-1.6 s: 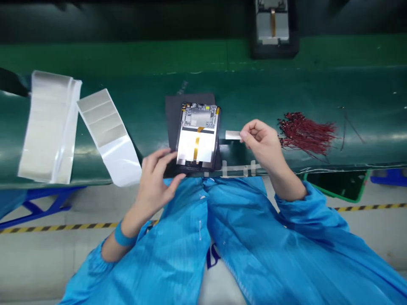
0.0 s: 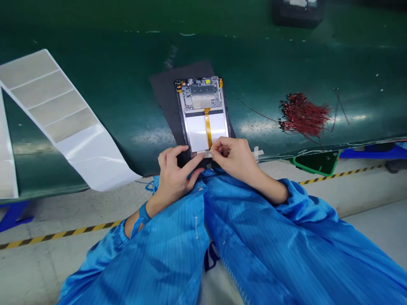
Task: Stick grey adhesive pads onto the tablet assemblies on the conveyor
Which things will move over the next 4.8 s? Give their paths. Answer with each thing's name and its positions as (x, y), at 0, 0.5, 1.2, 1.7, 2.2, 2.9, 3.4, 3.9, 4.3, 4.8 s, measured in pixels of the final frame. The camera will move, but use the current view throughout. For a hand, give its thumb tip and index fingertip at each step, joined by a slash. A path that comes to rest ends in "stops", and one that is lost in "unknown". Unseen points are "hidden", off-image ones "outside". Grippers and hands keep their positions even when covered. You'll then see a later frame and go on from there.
open tablet assembly on black foam: (203, 117) (202, 116) (203, 117) (202, 115) (205, 116) (215, 103) (238, 90) (224, 95) (210, 102) (211, 99)
grey adhesive pad: (205, 154) (203, 154) (202, 154) (201, 153) (206, 153) (213, 140) stops
thin red and black wire: (258, 112) (258, 112) (258, 112) (258, 112) (258, 112) hidden hidden hidden (222, 138) (221, 138)
left hand: (199, 166)/(203, 155) (199, 167)/(204, 154) (200, 167)/(205, 153) (199, 167)/(202, 151) (197, 168)/(207, 155) (199, 150)/(209, 136) (219, 137)/(222, 139) (216, 143)/(213, 148) (200, 153)/(202, 149) (214, 153)/(217, 147)
right hand: (213, 153)/(213, 157) (213, 153)/(214, 157) (213, 152)/(214, 154) (216, 158)/(207, 153) (224, 161)/(211, 154) (239, 101)/(234, 104) (228, 129)/(231, 133) (226, 134)/(224, 140) (227, 140)/(225, 143) (226, 145)/(225, 147)

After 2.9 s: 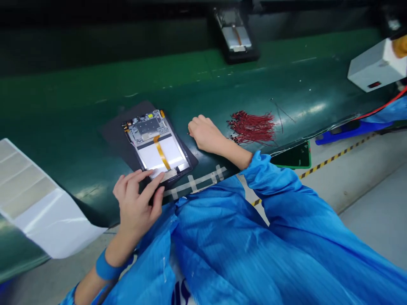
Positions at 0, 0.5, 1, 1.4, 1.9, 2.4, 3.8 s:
left hand: (160, 185)/(165, 172) (169, 173)/(170, 174) (166, 179)/(167, 183) (159, 190)/(161, 185) (174, 185)/(175, 179) (173, 182)/(171, 173) (171, 191)/(175, 177)
right hand: (192, 131)/(190, 134) (174, 164)/(176, 168) (172, 169)/(174, 174) (185, 169)/(186, 171) (183, 175)/(184, 176) (183, 171)/(185, 173) (184, 170)/(174, 161)

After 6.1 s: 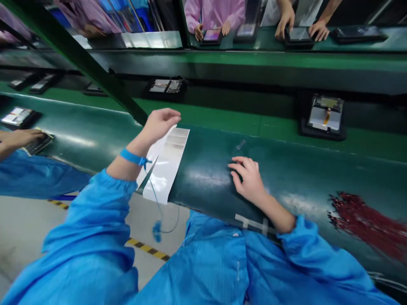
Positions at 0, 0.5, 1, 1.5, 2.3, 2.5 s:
open tablet assembly on black foam: (165, 86) (180, 83) (191, 81) (248, 177) (257, 173) (257, 173)
right hand: (235, 172)/(230, 169) (236, 175)/(228, 168) (231, 171)/(226, 168) (287, 178)/(276, 159) (295, 201)/(289, 189) (241, 198)/(234, 194)

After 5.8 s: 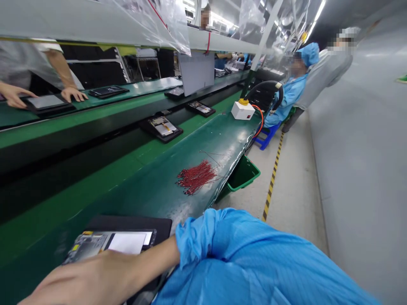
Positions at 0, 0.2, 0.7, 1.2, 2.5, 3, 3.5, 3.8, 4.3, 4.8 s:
open tablet assembly on black foam: (111, 244) (111, 244) (111, 244) (111, 244) (111, 244) (111, 244) (111, 244) (119, 248) (105, 259) (108, 256)
grey adhesive pad: hidden hidden hidden hidden outside (79, 273) (157, 215) (165, 235) (128, 271) (132, 226)

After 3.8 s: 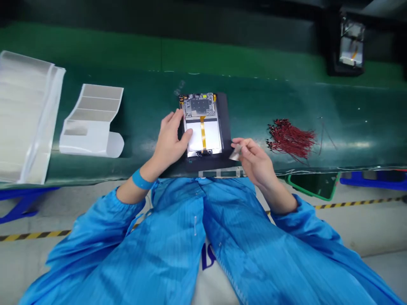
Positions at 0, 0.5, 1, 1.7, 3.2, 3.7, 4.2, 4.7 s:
open tablet assembly on black foam: (202, 125) (200, 125) (199, 123) (199, 123) (199, 123) (199, 122) (199, 115) (201, 116)
grey adhesive pad: (236, 152) (209, 148) (232, 122) (197, 154) (198, 154) (203, 152) (200, 145) (200, 145)
grey adhesive pad: hidden hidden (195, 154) (149, 153) (193, 153) (181, 147) (183, 152) (191, 139)
thin red and black wire: hidden hidden hidden hidden hidden hidden (275, 142) (265, 139)
left hand: (195, 136)/(186, 115) (214, 161)/(202, 130) (190, 153)/(188, 157) (175, 165)/(156, 148) (187, 167)/(195, 154) (192, 170)/(181, 145) (184, 169)/(187, 146) unknown
right hand: (242, 145)/(243, 149) (218, 142)/(220, 149) (238, 126)/(238, 134) (205, 153)/(206, 156) (209, 153)/(207, 153) (217, 163)/(209, 153) (270, 145)/(266, 145) (261, 139)/(262, 141)

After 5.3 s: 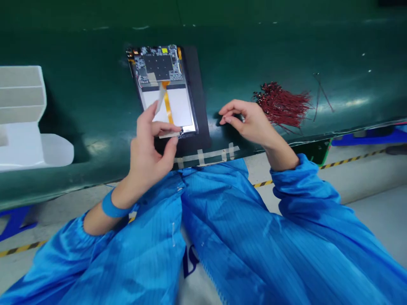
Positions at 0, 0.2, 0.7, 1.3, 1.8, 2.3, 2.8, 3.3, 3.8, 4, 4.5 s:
grey adhesive pad: (160, 99) (208, 88) (209, 87) (151, 87) (114, 105) (146, 115) (141, 103) (127, 107) (172, 121) (184, 127) (151, 122)
thin red and black wire: (224, 121) (216, 128) (216, 124) (191, 132) (232, 126) (231, 126) (224, 126) (229, 125) (230, 125) (230, 124) (237, 123)
left hand: (182, 142)/(166, 103) (205, 133)/(201, 97) (210, 122)/(203, 89) (191, 127)/(161, 94) (166, 141)/(121, 109) (174, 152)/(146, 127) (178, 140)/(148, 110) (166, 143)/(130, 111) (179, 149)/(182, 137) (181, 149)/(181, 132) (175, 156)/(161, 130)
right hand: (225, 119)/(222, 116) (214, 125)/(208, 105) (219, 119)/(210, 101) (193, 130)/(195, 132) (187, 130)/(189, 137) (183, 134)/(189, 138) (179, 139)/(184, 139) (186, 136)/(188, 137) (186, 136)/(188, 139) (184, 136)/(189, 139) (195, 129)/(195, 130)

